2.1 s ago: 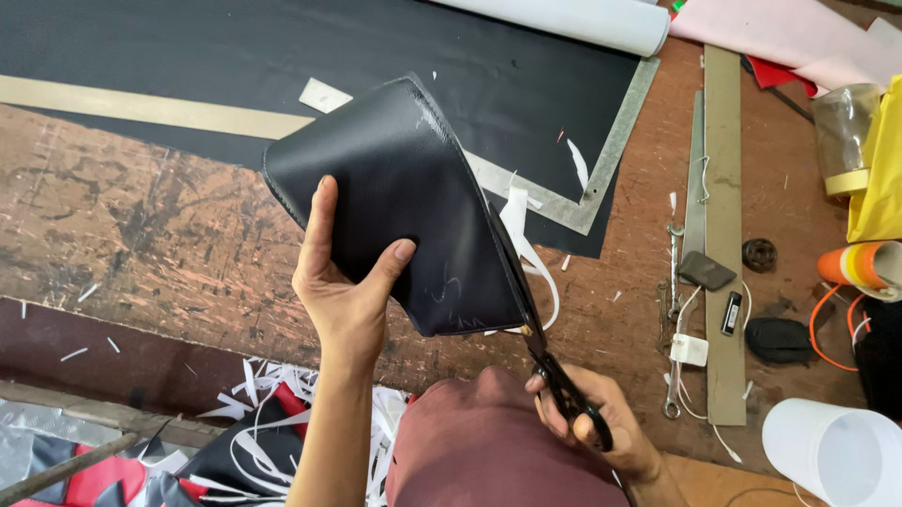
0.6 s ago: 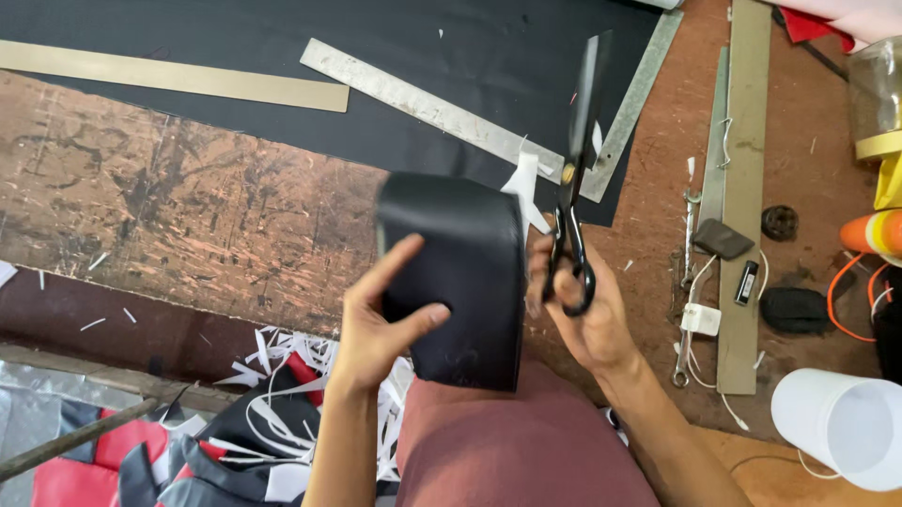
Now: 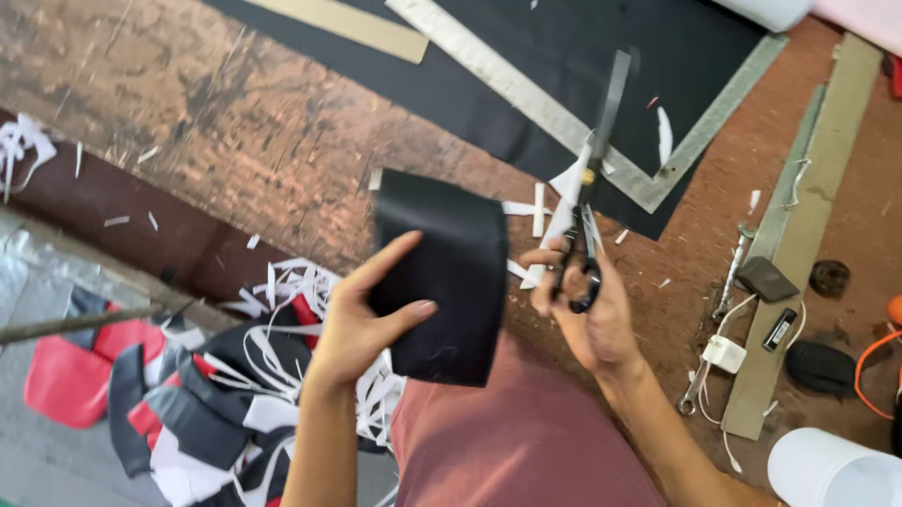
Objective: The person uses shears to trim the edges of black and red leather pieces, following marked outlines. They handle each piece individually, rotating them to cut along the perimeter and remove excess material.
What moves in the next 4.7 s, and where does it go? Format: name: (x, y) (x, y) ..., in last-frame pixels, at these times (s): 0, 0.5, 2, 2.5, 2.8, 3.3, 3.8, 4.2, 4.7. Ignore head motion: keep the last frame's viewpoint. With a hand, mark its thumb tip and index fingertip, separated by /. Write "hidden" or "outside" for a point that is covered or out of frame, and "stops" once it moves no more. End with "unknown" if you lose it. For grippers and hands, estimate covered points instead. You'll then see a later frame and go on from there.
large black shears: (591, 180) (623, 202) hidden hidden hidden (605, 237) (804, 91) (663, 144) (619, 142)
black leather piece: (440, 275) (249, 356) hidden hidden hidden hidden hidden hidden hidden
red leather piece with white backing: hidden hidden outside outside outside outside (576, 67) (497, 209) (470, 160)
left hand: (431, 311)/(415, 236) (254, 385)/(194, 341) outside outside outside outside (551, 40)/outside (443, 182)/(426, 110) (494, 205)/(456, 117)
right hand: (565, 270)/(556, 251) (606, 247)/(611, 236) unknown

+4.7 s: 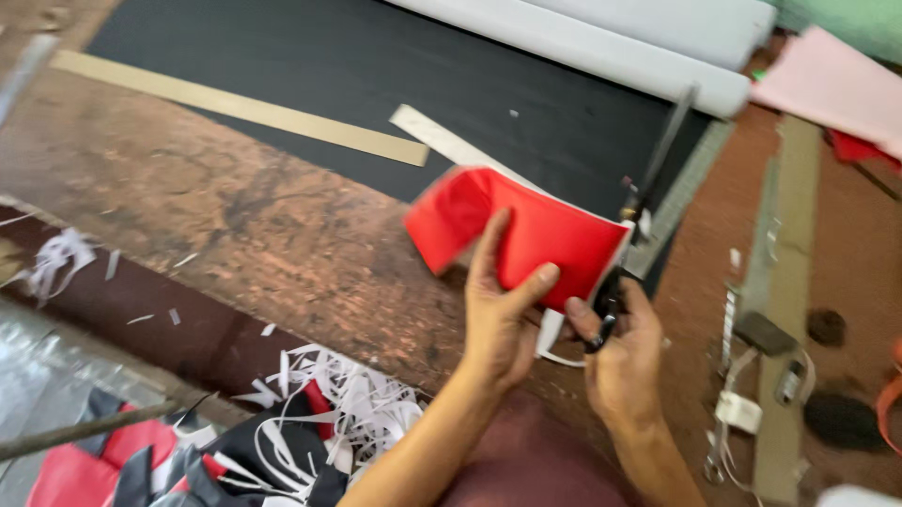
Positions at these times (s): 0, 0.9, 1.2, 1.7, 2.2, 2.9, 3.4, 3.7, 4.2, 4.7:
large black shears: (637, 208) (573, 335) (577, 330) (576, 327) (585, 327) (637, 314) (606, 343) (623, 346) (607, 369) (561, 409)
red leather piece with white backing: (521, 237) (534, 177) (531, 194) (525, 212) (536, 232) (476, 270) (508, 311) (516, 304) (509, 267) (437, 238)
left hand: (546, 268)/(505, 206) (567, 241)/(477, 163) (571, 251)/(482, 178) (570, 268)/(493, 193) (578, 288)/(509, 215) (465, 269)/(445, 243) (495, 360)/(505, 341) (515, 352)/(522, 316) (505, 307)/(476, 214) (446, 273)/(384, 185)
right hand: (576, 301)/(586, 279) (610, 443)/(554, 385) (604, 433)/(557, 380) (583, 425)/(557, 379) (586, 419)/(559, 377) (639, 395)/(602, 372) (614, 422)/(583, 402) (643, 421)/(608, 405) (627, 450)/(601, 422) (639, 488)/(575, 455)

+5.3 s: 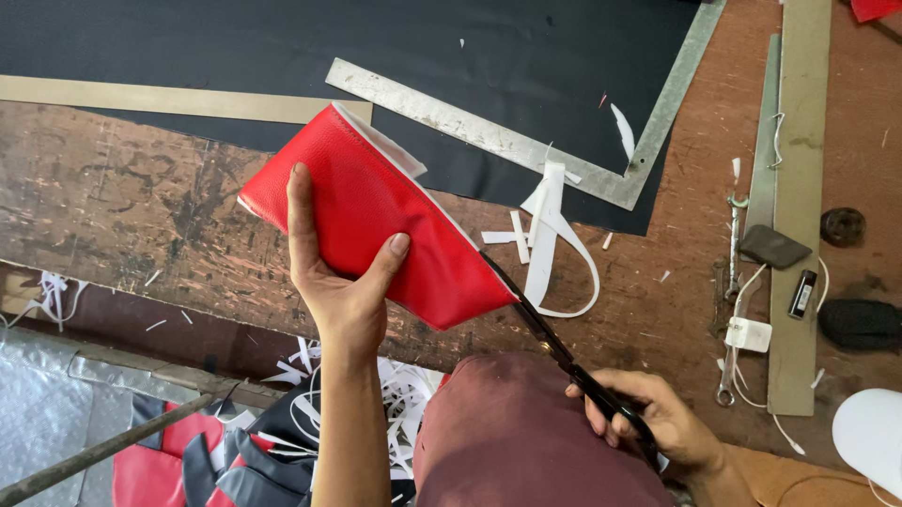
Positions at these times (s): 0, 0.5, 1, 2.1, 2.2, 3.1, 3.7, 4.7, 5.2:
large black shears: (554, 346) (552, 341) (548, 324) (528, 343) (539, 329) (550, 308) (542, 300) (541, 309) (554, 291)
red leather piece with white backing: (374, 214) (399, 222) (428, 240) (446, 304) (456, 280) (337, 158) (375, 182) (383, 195) (425, 211)
left hand: (405, 240)/(303, 170) (433, 253)/(347, 179) (458, 268)/(386, 189) (385, 193)/(471, 188) (363, 173)/(459, 169) (371, 165)/(187, 74) (405, 196)/(261, 102) (404, 211)/(262, 151) (439, 216)/(321, 135)
right hand: (614, 422)/(577, 390) (605, 415)/(567, 384) (601, 408)/(561, 375) (600, 423)/(559, 376) (615, 423)/(569, 379) (600, 402)/(556, 344) (594, 397)/(557, 353) (596, 404)/(549, 354) (601, 382)/(564, 337)

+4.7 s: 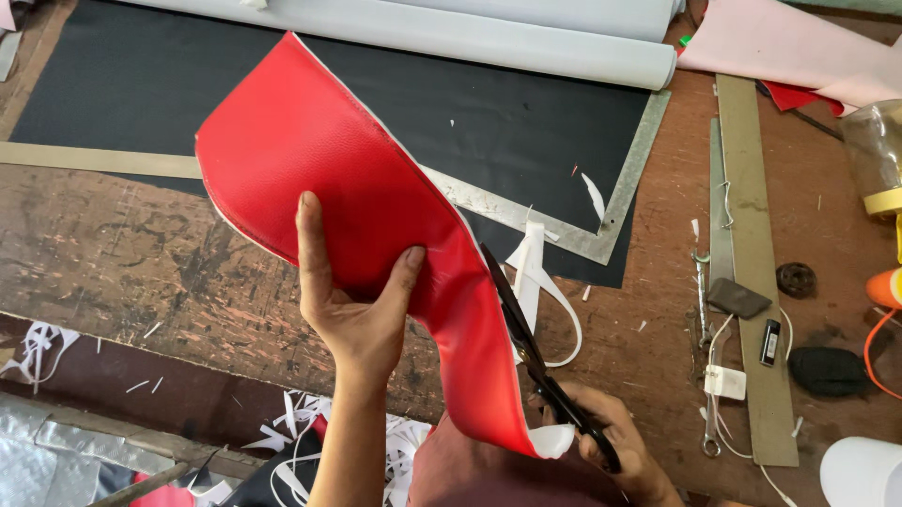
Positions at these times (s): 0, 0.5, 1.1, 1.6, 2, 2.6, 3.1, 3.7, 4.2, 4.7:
large black shears: (531, 355) (545, 343) (536, 335) (532, 298) (569, 127) (506, 274) (500, 286) (507, 292) (516, 271) (545, 267)
red leather piece with white backing: (395, 239) (428, 253) (435, 263) (418, 285) (533, 246) (267, 155) (320, 185) (379, 220) (433, 255) (471, 278)
left hand: (411, 254)/(306, 201) (439, 258)/(351, 192) (453, 276)/(377, 202) (395, 259)/(331, 203) (475, 296)/(473, 228) (326, 171)/(98, 89) (345, 180)/(171, 111) (397, 219)/(275, 140) (445, 266)/(375, 185) (481, 298)/(429, 217)
right hand: (584, 445)/(541, 402) (591, 431)/(557, 390) (578, 420)/(543, 381) (568, 382)/(528, 345) (559, 285)/(528, 255) (525, 325)/(504, 304) (540, 365)/(503, 339) (543, 376)/(502, 339) (553, 365)/(513, 312) (573, 362)/(519, 300)

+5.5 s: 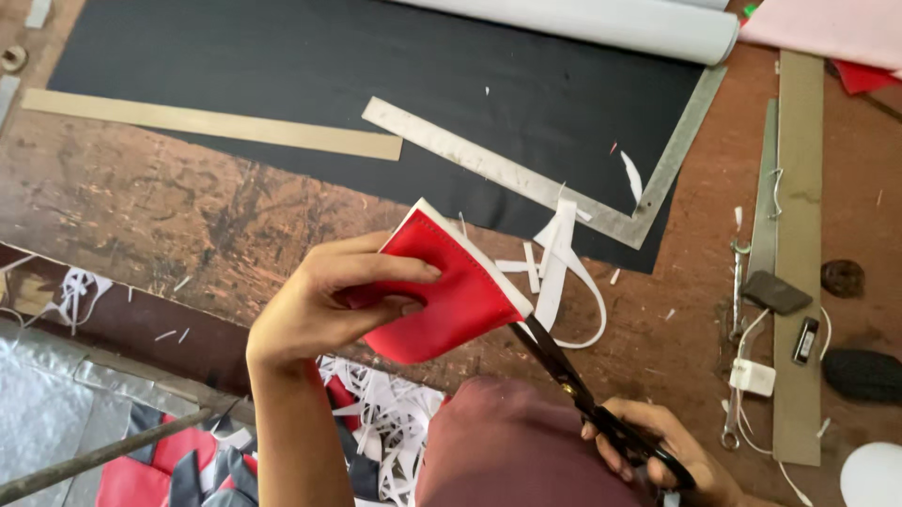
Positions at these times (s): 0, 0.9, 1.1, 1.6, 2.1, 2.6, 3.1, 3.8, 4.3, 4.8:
large black shears: (568, 383) (576, 371) (574, 373) (569, 362) (595, 265) (679, 251) (646, 257) (624, 310) (585, 354) (574, 381)
red leather piece with white backing: (444, 289) (452, 302) (448, 305) (465, 332) (468, 355) (510, 332) (514, 333) (406, 194) (420, 270) (401, 261)
left hand: (407, 313)/(424, 274) (428, 317)/(458, 275) (429, 322)/(461, 284) (443, 339)/(485, 305) (500, 354)/(557, 250) (424, 353)/(403, 319) (500, 337)/(485, 332) (443, 278)/(423, 218) (432, 281)/(373, 203) (418, 273)/(358, 197)
right hand: (658, 468)/(593, 432) (641, 456)/(593, 426) (635, 458)/(593, 427) (624, 453)/(584, 417) (624, 370)/(584, 326) (636, 325)/(643, 312) (588, 334)/(599, 321) (635, 405)/(604, 382) (649, 448)/(592, 416) (644, 471)/(597, 424)

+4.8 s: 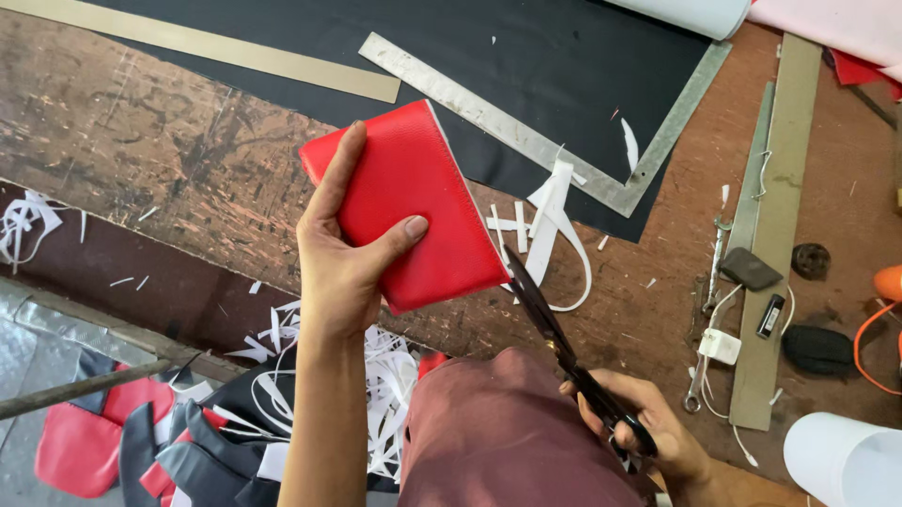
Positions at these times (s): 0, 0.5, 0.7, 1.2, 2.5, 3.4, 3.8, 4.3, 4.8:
large black shears: (558, 346) (554, 342) (549, 338) (547, 331) (551, 328) (547, 345) (547, 338) (548, 326) (551, 322)
red leather piece with white backing: (406, 207) (407, 205) (407, 206) (407, 204) (455, 247) (431, 223) (443, 236) (455, 253) (470, 272)
left hand: (425, 223)/(361, 126) (431, 224)/(365, 129) (432, 224)/(370, 132) (434, 224)/(372, 140) (483, 280)/(440, 210) (451, 253)/(407, 176) (455, 247)/(406, 168) (471, 271)/(432, 193) (479, 287)/(439, 207)
right hand: (623, 435)/(572, 387) (611, 429)/(562, 385) (601, 426)/(559, 382) (593, 419)/(555, 381) (597, 413)/(555, 378) (591, 433)/(549, 388) (584, 425)/(545, 384) (587, 411)/(545, 371) (594, 408)/(546, 366)

